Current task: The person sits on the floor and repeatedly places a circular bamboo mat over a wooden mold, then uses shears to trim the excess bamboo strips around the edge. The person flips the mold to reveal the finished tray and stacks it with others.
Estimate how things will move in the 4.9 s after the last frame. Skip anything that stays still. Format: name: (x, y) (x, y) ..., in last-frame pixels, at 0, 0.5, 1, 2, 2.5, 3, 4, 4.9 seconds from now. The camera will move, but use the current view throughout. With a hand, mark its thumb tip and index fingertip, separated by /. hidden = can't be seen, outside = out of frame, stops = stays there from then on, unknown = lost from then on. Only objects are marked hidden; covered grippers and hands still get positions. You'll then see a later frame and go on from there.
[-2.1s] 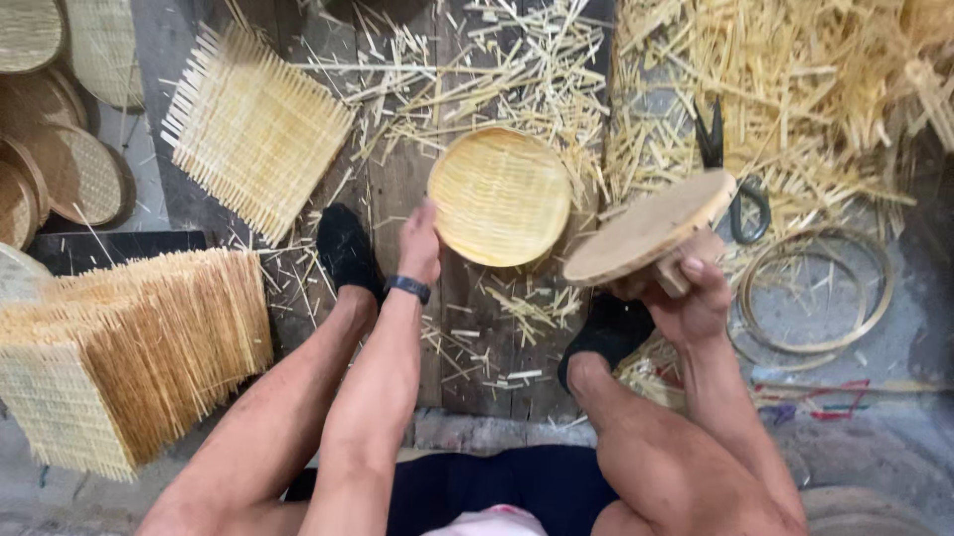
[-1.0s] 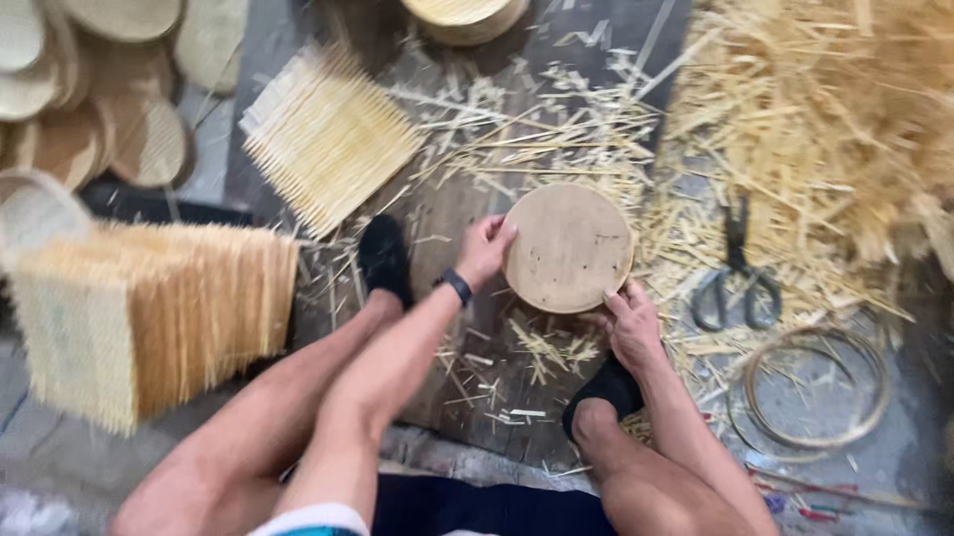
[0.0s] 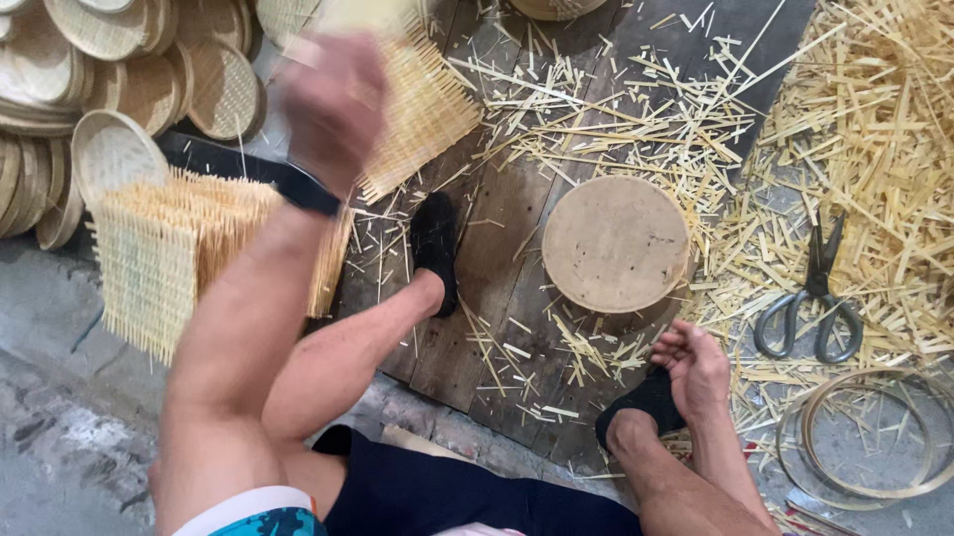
woven bamboo mat: (365, 27) (636, 239) (625, 245) (638, 236) stops
thin bamboo hoop: (879, 435) (879, 435) (879, 435) (934, 454) outside (749, 285) (677, 299) (630, 256)
left hand: (368, 51)/(364, 67) (571, 283)/(557, 250) (552, 236)/(540, 219) (613, 326)/(648, 284) (731, 310)/(725, 266) (659, 284)/(685, 283) (566, 219)/(584, 234) (562, 230)/(559, 224)
right hand: (699, 329)/(677, 324) (687, 284)/(687, 275) (683, 284)/(690, 281) (836, 450)/(848, 453) outside (902, 407)/(941, 364) (824, 279)/(779, 308) (708, 272)/(717, 260)

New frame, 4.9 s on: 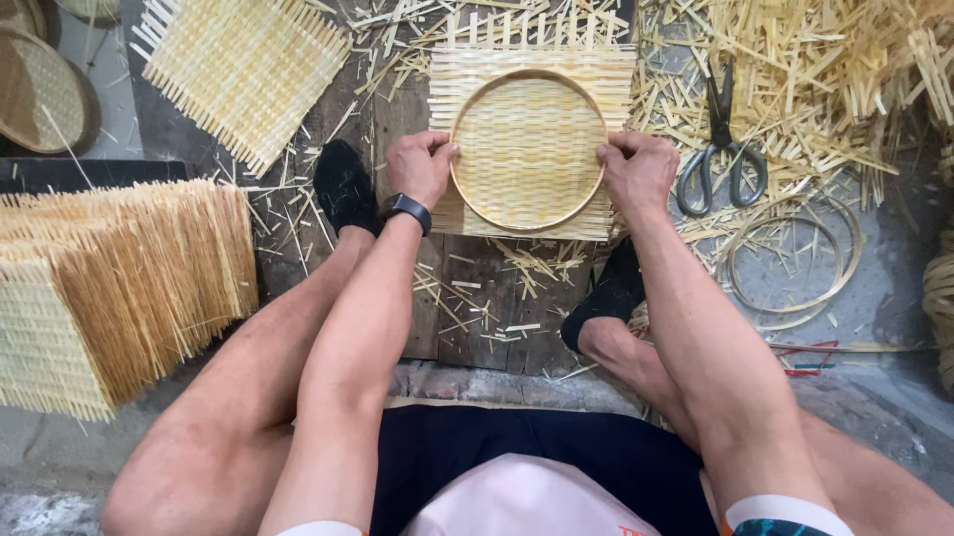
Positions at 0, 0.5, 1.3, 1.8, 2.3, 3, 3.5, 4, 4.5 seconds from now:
woven bamboo mat: (529, 137) (529, 137) (529, 137) (542, 145) (531, 146) (538, 166) (523, 175) (531, 176) (558, 148)
thin bamboo hoop: (528, 150) (529, 147) (522, 158) (539, 128) (537, 136) (551, 148) (525, 151) (532, 180) hidden
left hand: (454, 145)/(449, 139) (458, 143)/(450, 140) (455, 159)/(444, 153) (524, 68)/(523, 76) (527, 71)/(522, 76) (533, 84)/(514, 85) (461, 137)/(459, 146) (470, 151)/(464, 155) (559, 207)/(586, 187)
right hand: (605, 147)/(610, 132) (610, 140)/(613, 137) (598, 151)/(605, 138) (493, 227)/(499, 162) (521, 167)/(523, 130) (558, 52)/(545, 61) (481, 92)/(507, 100) (567, 79)/(572, 84) (765, 202)/(773, 189)

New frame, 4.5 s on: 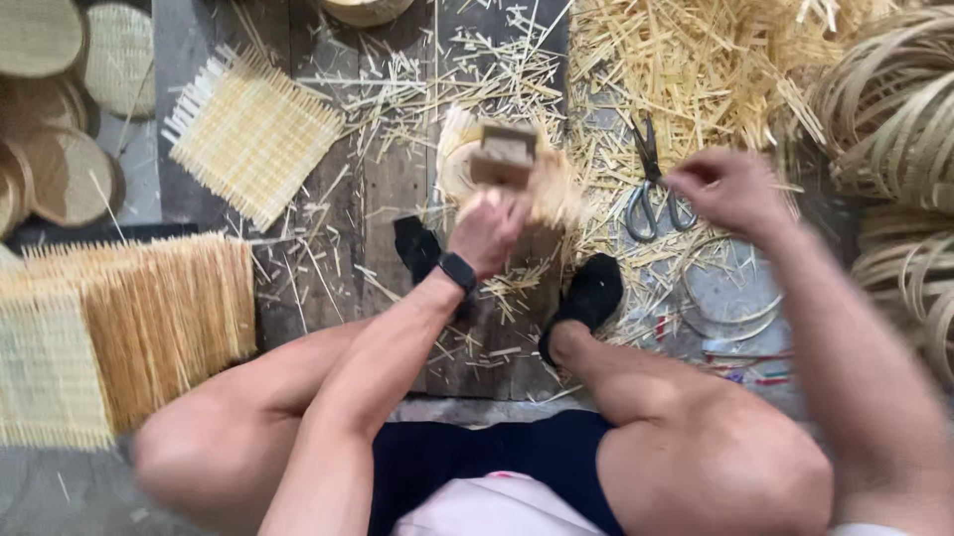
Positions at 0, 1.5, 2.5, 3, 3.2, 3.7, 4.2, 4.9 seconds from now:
round wooden mold with handle: (502, 161) (501, 193) (509, 193) (513, 195) (516, 199) (520, 205) (517, 206) (517, 214)
woven bamboo mat: (502, 170) (501, 181) (515, 181) (518, 184) (520, 187) (524, 193) (524, 193) (524, 202)
thin bamboo hoop: hidden (504, 193) (509, 193) (513, 195) (516, 199) (520, 205) (517, 206) (517, 214)
black metal shears: (653, 179) (653, 179) (606, 216) (591, 205) (585, 199) (594, 194) (601, 197) (580, 197)
left hand: (508, 216)/(526, 196) (429, 195)/(429, 189) (534, 208)/(467, 174) (540, 218)/(479, 169) (541, 220)/(484, 167) (534, 241)/(506, 165) (524, 245)/(517, 169) (513, 243)/(542, 185)
right hand: (665, 186)/(675, 179) (482, 231)/(504, 160) (599, 243)/(626, 225) (590, 226)/(618, 219) (596, 221)/(619, 214) (603, 208)/(631, 203) (614, 209)/(635, 197) (606, 205)/(615, 204)

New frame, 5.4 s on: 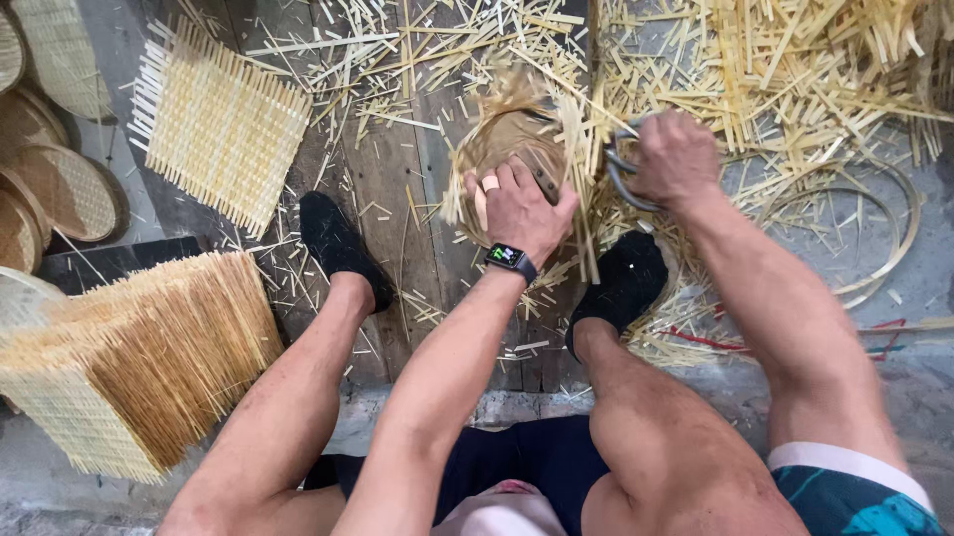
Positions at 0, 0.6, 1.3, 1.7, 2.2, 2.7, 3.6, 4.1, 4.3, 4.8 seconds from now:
round wooden mold with handle: (522, 179) (526, 186) (531, 186) (531, 190) (529, 198) (525, 193) (521, 194) (525, 203) (515, 181) (516, 174)
woven bamboo mat: (522, 179) (526, 186) (531, 186) (531, 190) (529, 198) (525, 193) (521, 194) (525, 203) (515, 181) (516, 174)
thin bamboo hoop: (522, 179) (526, 186) (531, 186) (531, 190) (529, 198) (525, 193) (521, 194) (525, 203) (515, 181) (516, 174)
black metal shears: (608, 138) (637, 152) (623, 160) (633, 154) (618, 154) (599, 146) (723, 122) (657, 153) (678, 190) (785, 59)
left hand: (569, 186)/(515, 159) (559, 217)/(540, 166) (546, 228)/(501, 151) (531, 241)/(520, 154) (513, 248)/(541, 168) (524, 230)/(526, 149) (513, 228)/(547, 157) (506, 237)/(557, 180) (523, 210)/(499, 144) (526, 196)/(468, 140)
right hand: (635, 153)/(661, 142) (664, 162)/(687, 145) (630, 185)/(672, 148) (638, 186)/(673, 151) (632, 183)/(671, 139) (632, 182)/(675, 153) (698, 135)/(719, 129) (655, 177)/(678, 184) (680, 227)/(697, 227) (756, 67)/(791, 79)

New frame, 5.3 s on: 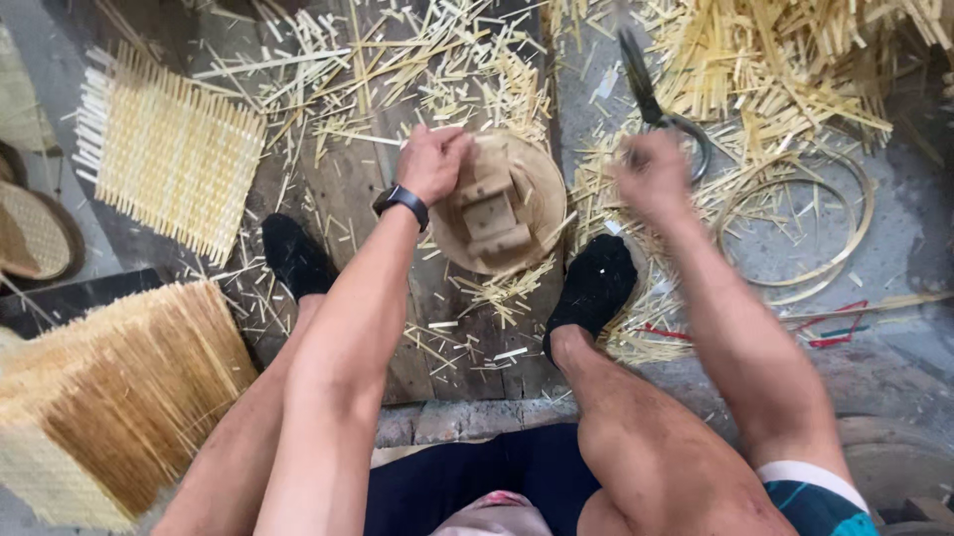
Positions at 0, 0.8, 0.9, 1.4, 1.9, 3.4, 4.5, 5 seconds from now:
round wooden mold with handle: (496, 203) (512, 229) (510, 231) (499, 197) (483, 195) (581, 208) (398, 176) (380, 176)
woven bamboo mat: (496, 203) (512, 227) (512, 227) (504, 193) (492, 187) outside outside outside
thin bamboo hoop: (496, 203) (512, 227) (512, 227) (504, 193) (492, 187) outside outside outside
left hand: (472, 144)/(464, 138) (448, 224)/(447, 221) (450, 226)/(449, 220) (466, 250)/(476, 248) (462, 247)/(443, 220) (291, 43)/(303, 52) (329, 129)/(318, 125) outside
right hand: (613, 168)/(622, 152) (573, 223)/(578, 224) (576, 223)/(580, 225) (558, 229)/(555, 234) (551, 215)/(567, 200) (629, 232)/(636, 205) (530, 198)/(522, 192) (618, 281)/(616, 282)

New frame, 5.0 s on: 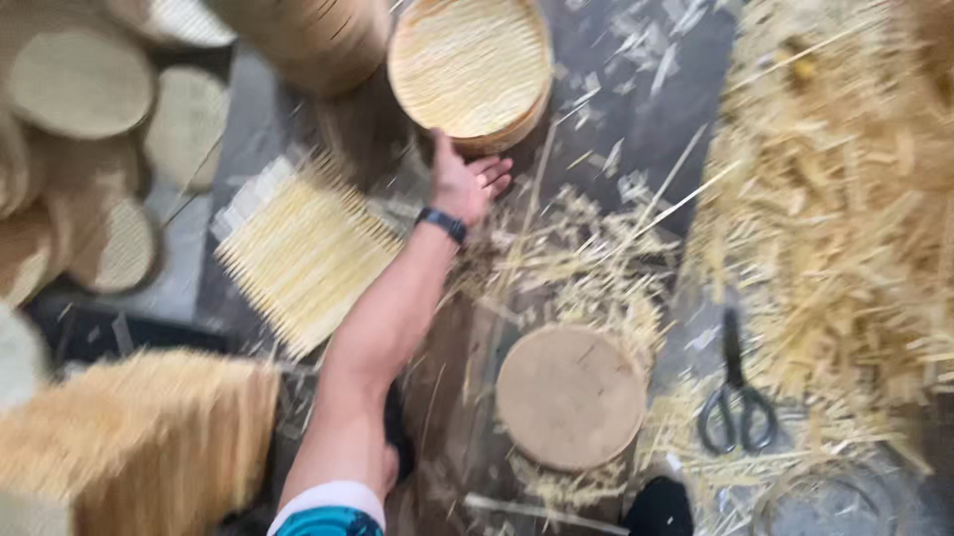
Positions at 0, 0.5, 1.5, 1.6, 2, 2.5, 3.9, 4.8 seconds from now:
woven bamboo mat: (306, 253) (306, 253) (193, 225) (177, 175) (587, 374) (606, 372) (612, 394) (612, 394)
thin bamboo hoop: (854, 524) (854, 524) (854, 524) (854, 524) (854, 524) (854, 524) outside outside
short stack of round bamboo trays: (470, 74) outside hidden hidden hidden hidden hidden hidden
left hand: (434, 121)/(475, 142) (473, 183)/(451, 142) (225, 213)/(238, 226) (200, 217)/(206, 208) (526, 444)/(550, 430) (519, 355)/(508, 345) (707, 427)/(725, 405) (620, 512)/(608, 434)

